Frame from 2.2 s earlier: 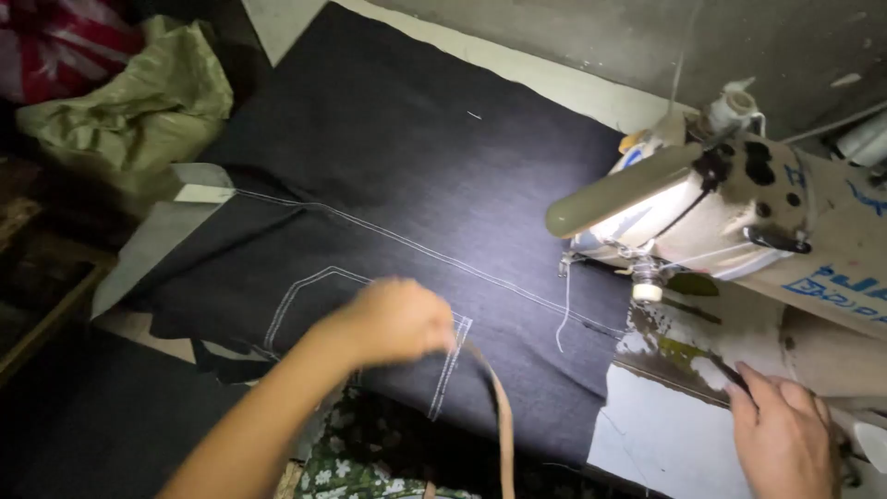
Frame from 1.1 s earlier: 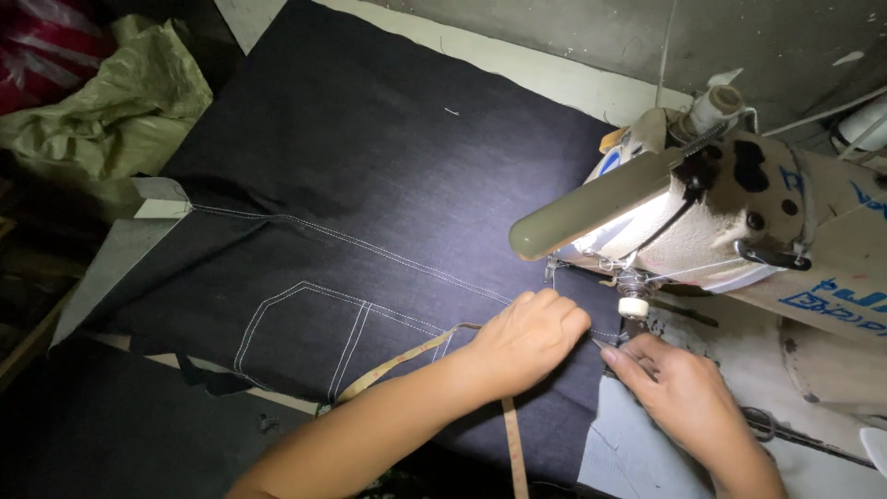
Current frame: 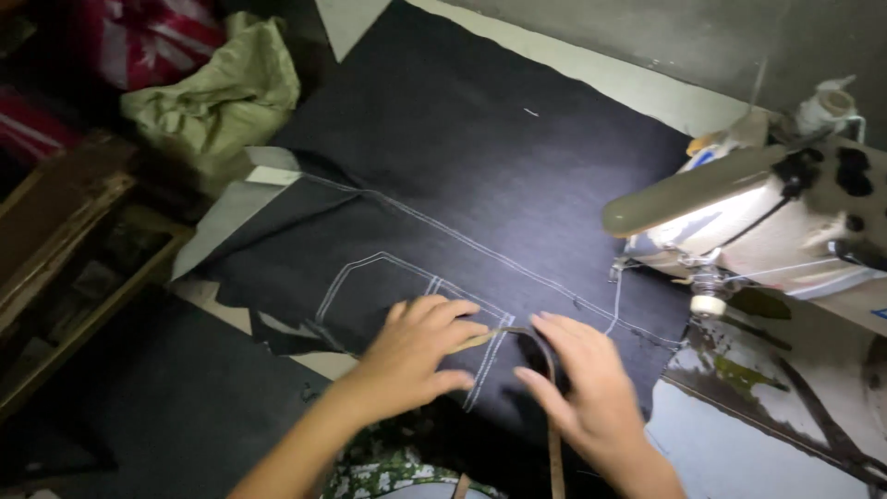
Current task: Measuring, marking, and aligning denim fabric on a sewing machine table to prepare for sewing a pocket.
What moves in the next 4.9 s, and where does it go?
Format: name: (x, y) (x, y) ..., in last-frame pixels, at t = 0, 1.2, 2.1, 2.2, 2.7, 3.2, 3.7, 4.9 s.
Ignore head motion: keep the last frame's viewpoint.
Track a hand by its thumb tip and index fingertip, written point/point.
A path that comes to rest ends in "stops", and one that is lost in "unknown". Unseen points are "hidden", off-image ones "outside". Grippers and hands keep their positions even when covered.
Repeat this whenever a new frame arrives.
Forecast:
dark denim garment panel: (450, 229) (450, 229) (450, 229) (450, 229) (450, 229) (450, 229) (450, 229) (432, 236)
yellowish measuring tape: (516, 333) (569, 350) (588, 362) (590, 361) (592, 353) (594, 351) (595, 353) (596, 365)
left hand: (471, 386)/(488, 335) (506, 320)/(515, 329) (571, 433)/(554, 342) (571, 433)/(555, 346) (582, 424)/(567, 334) (585, 421)/(568, 332) (583, 422)/(568, 332) (531, 333)/(532, 272)
right hand: (522, 375)/(535, 322) (631, 380)/(628, 381) (649, 390)/(650, 399) (651, 390)/(650, 398) (663, 388)/(662, 388) (660, 386)/(660, 389) (662, 390)/(661, 395) (677, 382)/(674, 385)

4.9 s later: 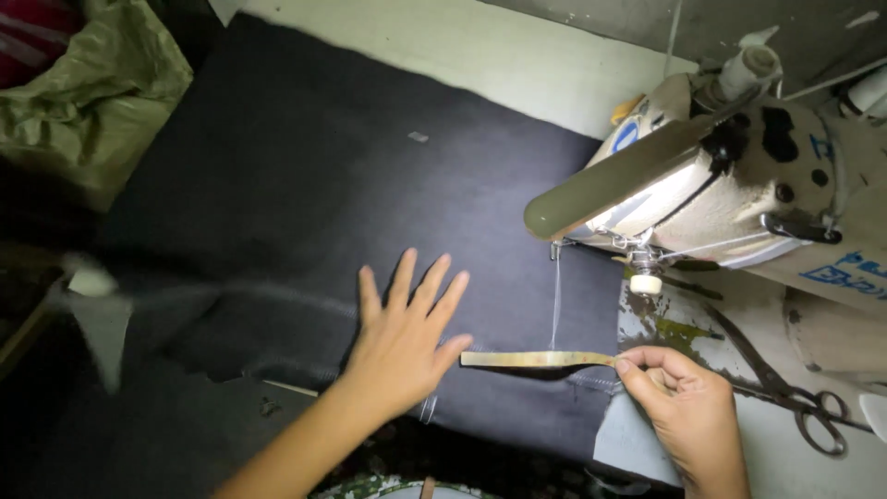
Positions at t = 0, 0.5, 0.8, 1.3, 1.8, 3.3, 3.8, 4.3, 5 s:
yellowish measuring tape: (543, 359) (542, 328) (545, 322) (543, 320) (542, 321) (559, 325) (545, 331) (568, 333) (545, 335)
left hand: (471, 341)/(463, 275) (538, 411)/(544, 342) (546, 409)/(537, 331) (547, 410)/(540, 324) (549, 413)/(537, 324) (557, 407)/(539, 324) (549, 413)/(532, 328) (554, 418)/(544, 330) (541, 416)/(524, 333)
right hand: (623, 366)/(621, 368) (614, 345)/(614, 347) (613, 338)/(612, 341) (613, 337)/(616, 338) (612, 337)/(615, 340) (712, 353)/(711, 347) unknown

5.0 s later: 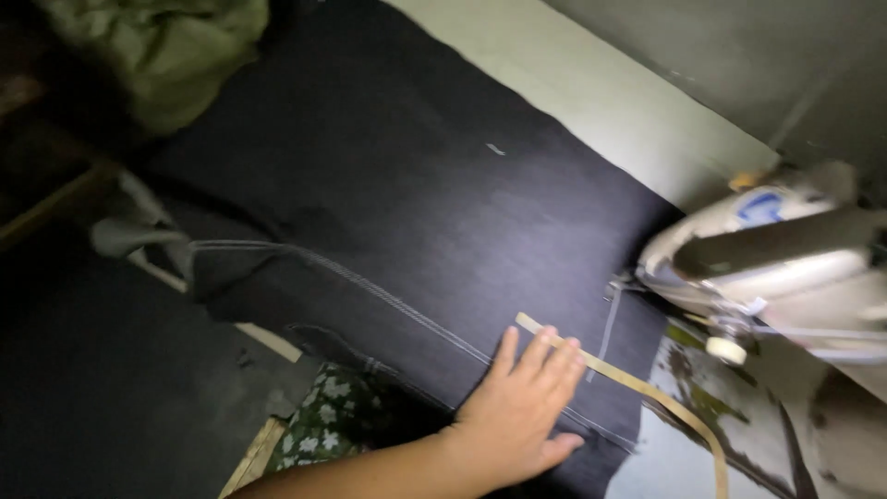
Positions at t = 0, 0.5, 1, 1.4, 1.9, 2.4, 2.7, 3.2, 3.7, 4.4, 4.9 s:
dark denim garment panel: (409, 243) (409, 243) (409, 243) (409, 243) (409, 243) (409, 243) (409, 243) (467, 217) (461, 227) stops
yellowish measuring tape: (603, 367) (531, 324) (554, 338) (573, 350) (597, 365) (608, 370) (587, 348) (605, 383) (563, 378) (552, 375) (548, 374)
white tailor's chalk: hidden (531, 315) (506, 306) (506, 311) (706, 430) (714, 421) (681, 429) (632, 439) (588, 449) (584, 456) (578, 448)
left hand: (578, 445)/(582, 359) (571, 449)/(575, 356) (569, 442)/(572, 356) (572, 444)/(573, 359) (578, 444)/(580, 359) (586, 447)/(588, 363) (541, 349)/(551, 328) (570, 237)/(584, 208) (532, 390)/(558, 370) (551, 352)/(570, 328) (542, 344)/(563, 324)

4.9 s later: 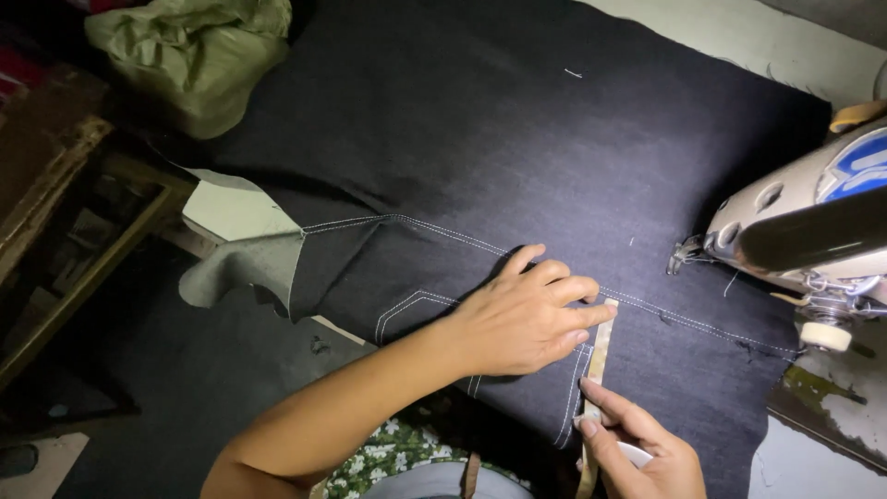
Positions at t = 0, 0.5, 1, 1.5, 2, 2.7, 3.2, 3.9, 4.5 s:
yellowish measuring tape: (596, 367) (594, 357) (592, 355) (596, 351) (595, 358) (592, 354) (615, 355) (603, 313) (606, 292)
white tailor's chalk: (633, 453) (619, 450) (619, 450) (623, 449) (625, 449) (618, 447) (659, 439) (630, 382) (633, 377)
left hand: (585, 337)/(609, 313) (582, 332)/(606, 305) (582, 331)/(606, 304) (584, 333)/(609, 303) (586, 337)/(614, 305) (581, 332)/(609, 299) (584, 322)/(614, 293) (608, 264)/(620, 266) (600, 277)/(622, 261)
right hand: (583, 425)/(587, 385) (579, 411)/(568, 382) (578, 421)/(586, 367) (578, 422)/(594, 367) (579, 422)/(597, 366) (575, 419)/(592, 364) (598, 405)/(620, 348) (588, 355)/(603, 312) (590, 346)/(605, 305)

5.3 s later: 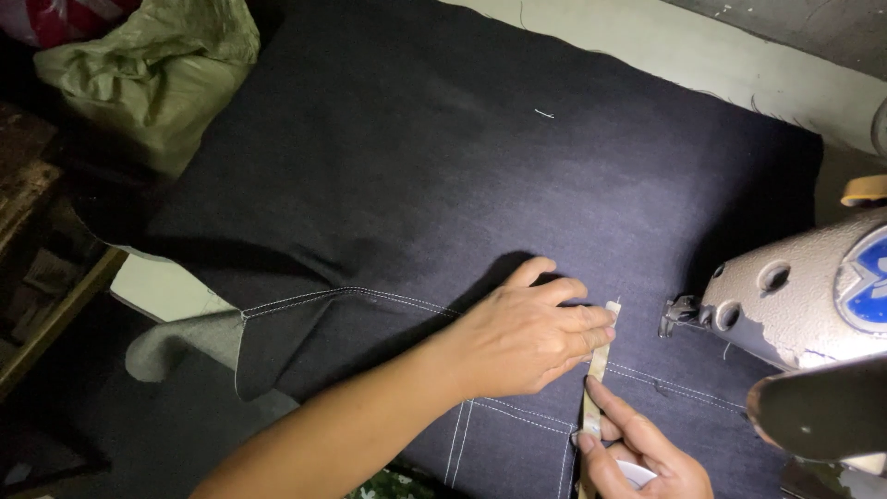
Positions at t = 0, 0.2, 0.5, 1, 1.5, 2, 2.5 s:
dark denim garment panel: (455, 274) (455, 274) (455, 274) (455, 274) (455, 274) (434, 310) (429, 317)
yellowish measuring tape: (596, 371) (596, 372) (596, 371) (595, 390) (588, 423) (568, 477) (563, 465)
white tailor's chalk: (635, 473) (635, 473) (635, 473) (689, 478) (730, 478) (669, 431) (612, 367)
left hand: (592, 353)/(613, 334) (592, 352)/(612, 335) (593, 350)/(613, 334) (599, 391)/(610, 339) (592, 410)/(607, 359) (573, 475)/(591, 417) (569, 464)/(578, 408)
right hand: (584, 438)/(595, 381) (583, 438)/(595, 382) (583, 438)/(596, 382) (642, 466)/(650, 398) (708, 465)/(746, 412) (654, 435)/(654, 416) (619, 377)/(606, 348)

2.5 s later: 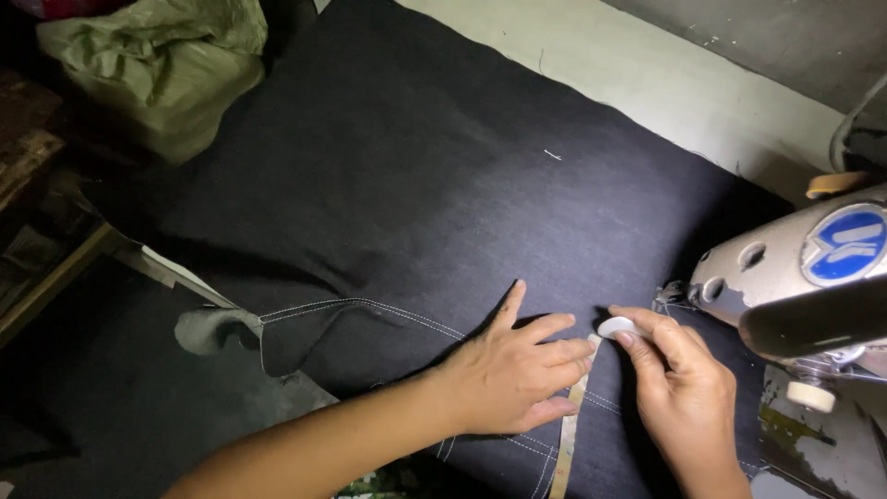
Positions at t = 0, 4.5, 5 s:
dark denim garment panel: (455, 284) hidden (589, 423)
right hand: (623, 337)/(612, 313) outside outside

